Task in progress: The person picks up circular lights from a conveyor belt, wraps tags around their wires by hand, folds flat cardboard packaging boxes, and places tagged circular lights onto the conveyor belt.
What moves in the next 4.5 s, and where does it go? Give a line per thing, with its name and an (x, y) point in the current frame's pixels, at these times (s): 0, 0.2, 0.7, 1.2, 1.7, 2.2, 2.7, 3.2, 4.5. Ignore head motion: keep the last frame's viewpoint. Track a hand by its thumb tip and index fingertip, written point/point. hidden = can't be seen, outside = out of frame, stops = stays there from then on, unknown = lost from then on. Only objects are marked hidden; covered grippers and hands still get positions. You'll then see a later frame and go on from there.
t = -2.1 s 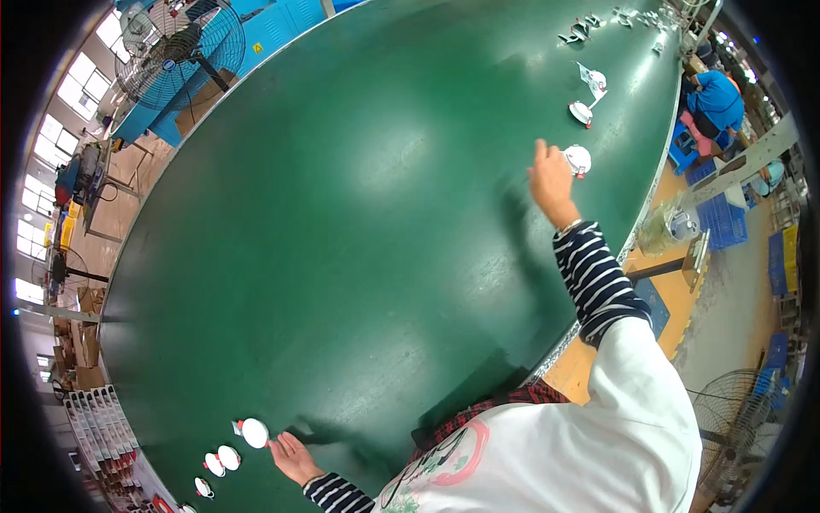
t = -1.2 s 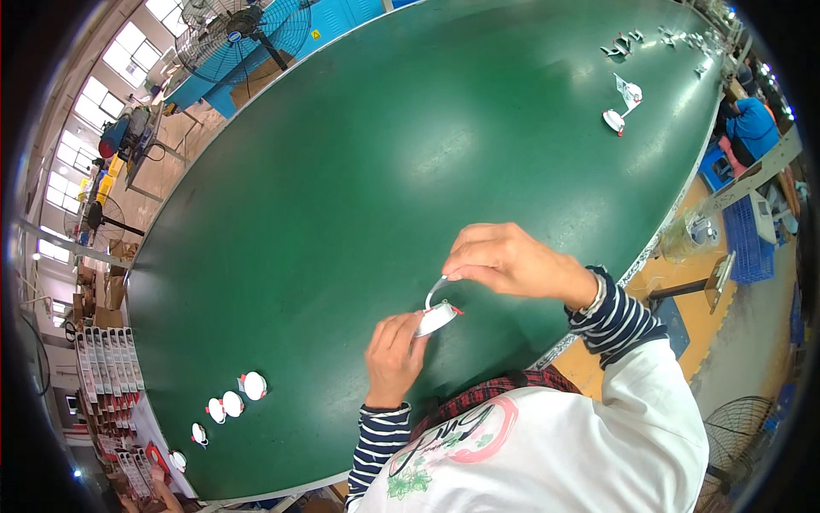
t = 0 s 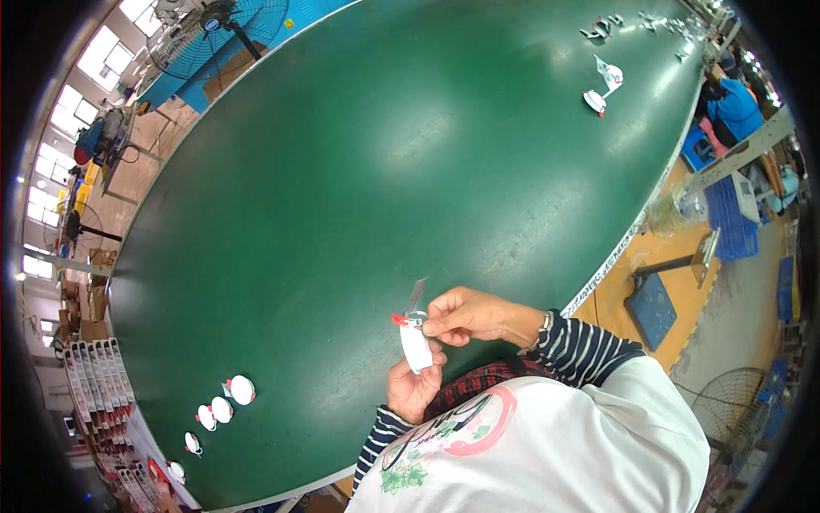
white round light with red clips and tag: (415, 345) (409, 332) (241, 362) stops
white round light with red clips and tag: (594, 101) (594, 101) (594, 101) (590, 110) (499, 163) (452, 346) (365, 432) (371, 452) (414, 497)
left hand: (409, 349)/(424, 332) (400, 341)/(412, 328) (273, 373)/(279, 369) (428, 309)/(416, 303) (488, 260)/(481, 224) (439, 331)/(421, 314) (396, 376)/(380, 369) (380, 412)/(365, 409) (414, 467)/(415, 445)
right hand: (426, 325)/(435, 333) (415, 317)/(437, 328) (558, 169)/(555, 177) (606, 88)/(604, 92) (511, 137)/(501, 121) (423, 269)/(422, 270) (378, 370)/(376, 368) (369, 390)/(373, 385) (419, 456)/(419, 445)

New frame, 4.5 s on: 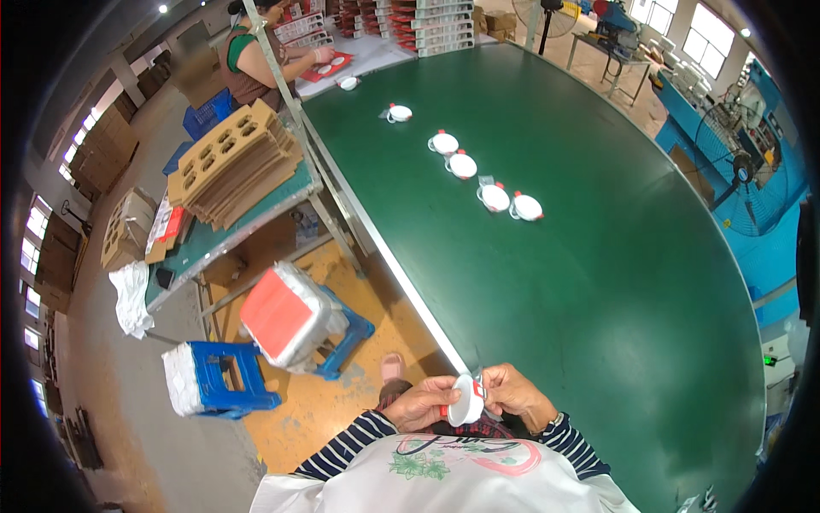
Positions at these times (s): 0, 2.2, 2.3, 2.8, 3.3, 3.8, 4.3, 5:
white round light with red clips and tag: (465, 400) (419, 133) stops
stack of flat red cardboard boxes: hidden (197, 225) (197, 227) (191, 216) (151, 190) (349, 94) (395, 170) (474, 318)
left hand: (456, 388)/(473, 386) (194, 272)/(197, 269) (192, 270)/(196, 269) (178, 257)/(186, 257) (145, 250)/(137, 252) (202, 161)/(215, 151) (298, 160)/(308, 145) (402, 262)/(428, 262)
right hand: (479, 395)/(487, 394) (463, 189)/(479, 183) (462, 196)/(477, 191) (449, 211)/(464, 201) (433, 209)/(445, 196) (343, 186)/(369, 144) (448, 222)/(424, 189) (452, 369)/(467, 384)

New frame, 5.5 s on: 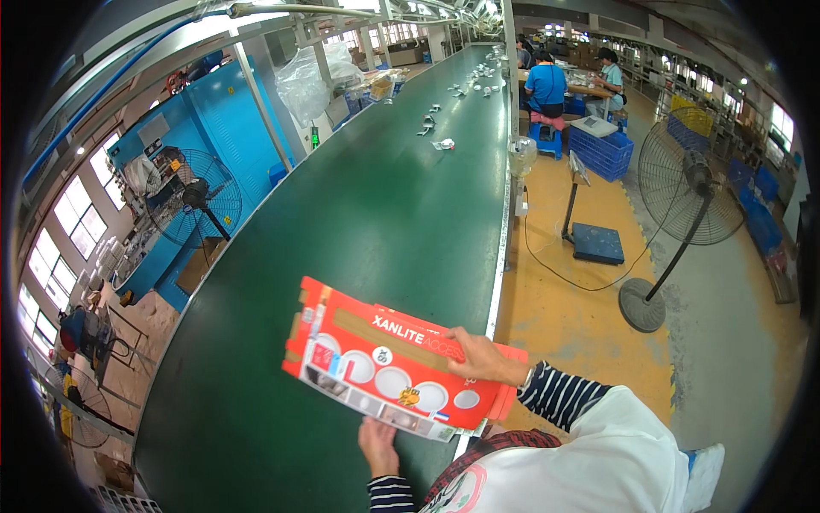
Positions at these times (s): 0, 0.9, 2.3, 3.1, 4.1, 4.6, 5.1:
stack of flat red cardboard boxes: (400, 362) (419, 371) stops
red Xanlite cardboard box: (395, 366) (335, 466) (337, 505) outside (296, 503) (300, 490) (288, 485)
red Xanlite cardboard box: hidden (424, 367) (424, 367) (424, 367) (424, 367) (406, 382) (408, 378)
left hand: (369, 419)/(372, 413) (289, 485)/(267, 477) (247, 509)/(238, 481) outside/(245, 498) outside/(272, 505) (279, 509)/(279, 506) (329, 487)/(316, 481)
right hand: (450, 362)/(451, 339) (320, 408)/(317, 388) (299, 509)/(278, 485) (290, 454)/(273, 449) (281, 415)/(291, 429) (408, 350)/(415, 339) (409, 341)/(418, 325)

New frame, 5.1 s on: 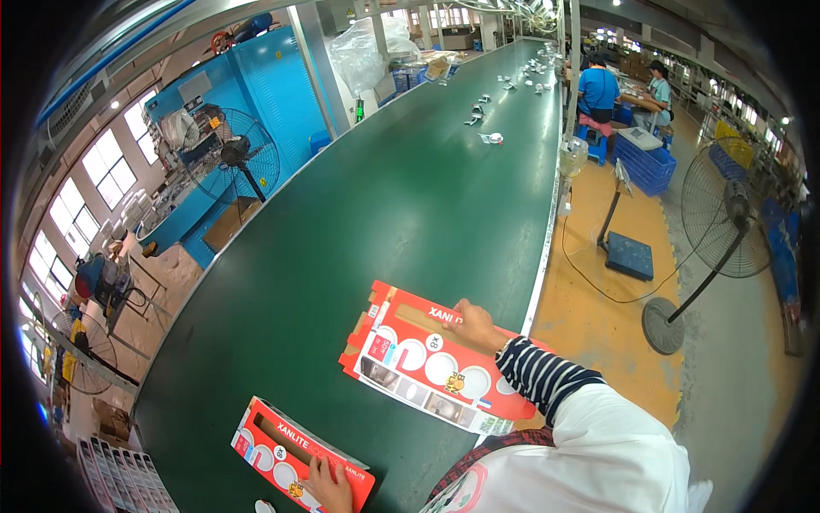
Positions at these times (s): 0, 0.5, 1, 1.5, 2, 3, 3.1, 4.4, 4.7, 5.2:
red Xanlite cardboard box: (297, 459) (291, 483) (291, 483) (291, 483) (291, 483) (291, 483) (291, 483) (291, 483) (291, 483) hidden
red Xanlite cardboard box: (438, 362) (350, 384) (391, 446) (381, 467) (367, 467) (407, 444) (419, 440) (430, 432) (339, 454) (220, 479)
red Xanlite cardboard box: hidden (444, 355) (444, 355) (444, 355) (444, 355) (444, 355) (444, 355) (444, 355) (444, 355) (426, 381)
left hand: (338, 465)/(325, 457) (285, 428)/(279, 414) (319, 458)/(289, 446) (357, 481)/(316, 461) (280, 482)/(264, 450) (267, 483)/(260, 452) (275, 493)/(264, 454) (264, 479)/(253, 454) (375, 496)/(344, 486) (235, 505)/(241, 501)
right hand: (444, 324)/(455, 309) (391, 366)/(397, 322) (355, 390)/(357, 362) (306, 487)/(310, 472) (333, 464)/(297, 420) (313, 395)/(309, 404) (312, 398)/(301, 401) (319, 433)/(311, 414) (396, 447)/(376, 412) (424, 362)/(425, 340)

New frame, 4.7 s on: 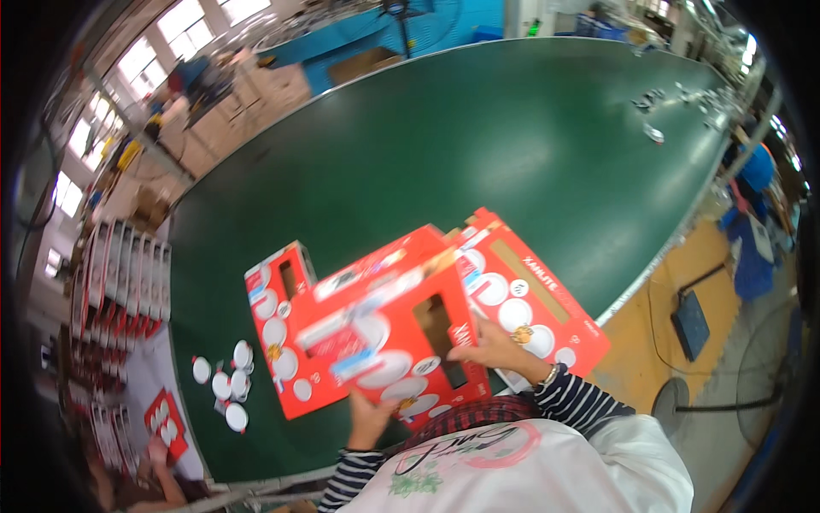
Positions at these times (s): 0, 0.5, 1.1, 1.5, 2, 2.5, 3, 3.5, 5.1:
red Xanlite cardboard box: (397, 333) (269, 316) (396, 324) stops
red Xanlite cardboard box: (523, 301) (501, 306) (504, 311) (475, 326) (473, 322) (495, 255) (496, 316) (470, 331) (436, 363)
left hand: (385, 390)/(360, 364) (236, 335)/(244, 333) (247, 340)/(233, 326) (408, 338)/(402, 325) (389, 332)/(385, 327) (365, 277)/(355, 261) (371, 310)/(355, 283) (372, 318)/(338, 296) (285, 306)/(301, 273)
right hand: (448, 354)/(445, 309) (505, 286)/(518, 267) (538, 289)/(550, 282) (510, 298)/(522, 285) (518, 311)/(532, 304) (539, 264)/(572, 223) (534, 262)/(566, 239) (480, 285)/(502, 269) (371, 336)/(373, 297)

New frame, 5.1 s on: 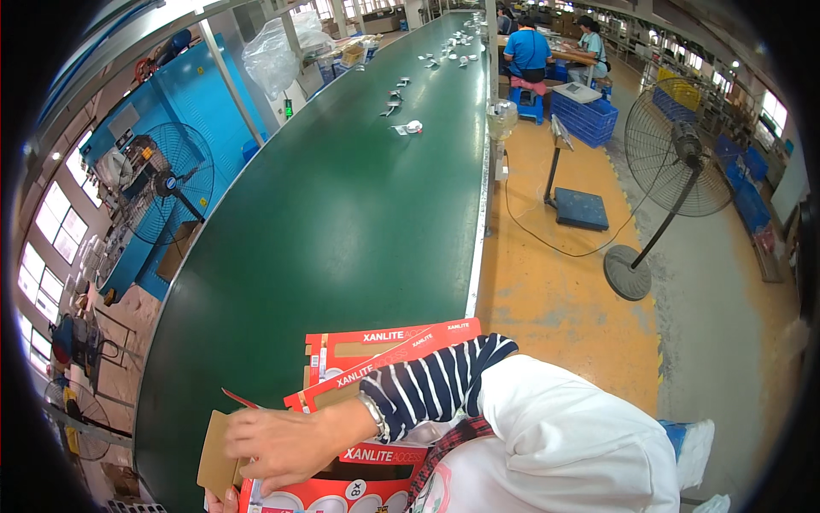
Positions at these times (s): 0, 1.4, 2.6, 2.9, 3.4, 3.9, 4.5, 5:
red Xanlite cardboard box: (327, 477) (315, 490) outside stops
red Xanlite cardboard box: (384, 366) (384, 366) (384, 412) (345, 391) (266, 444) (302, 471) (303, 488) (293, 487)
left hand: (219, 498)/(217, 470) (261, 496)/(253, 476) outside (266, 505)/(226, 500) (254, 476)/(249, 465) (284, 473)/(247, 460) (316, 470)/(244, 474) (314, 496)/(298, 482)
right hand: (272, 487)/(253, 463) (276, 460)/(286, 440) (391, 362)/(387, 344) (388, 348)/(385, 332) (293, 346)/(262, 305) (264, 346)/(229, 324) (271, 414)/(290, 407) (281, 467)/(240, 446)

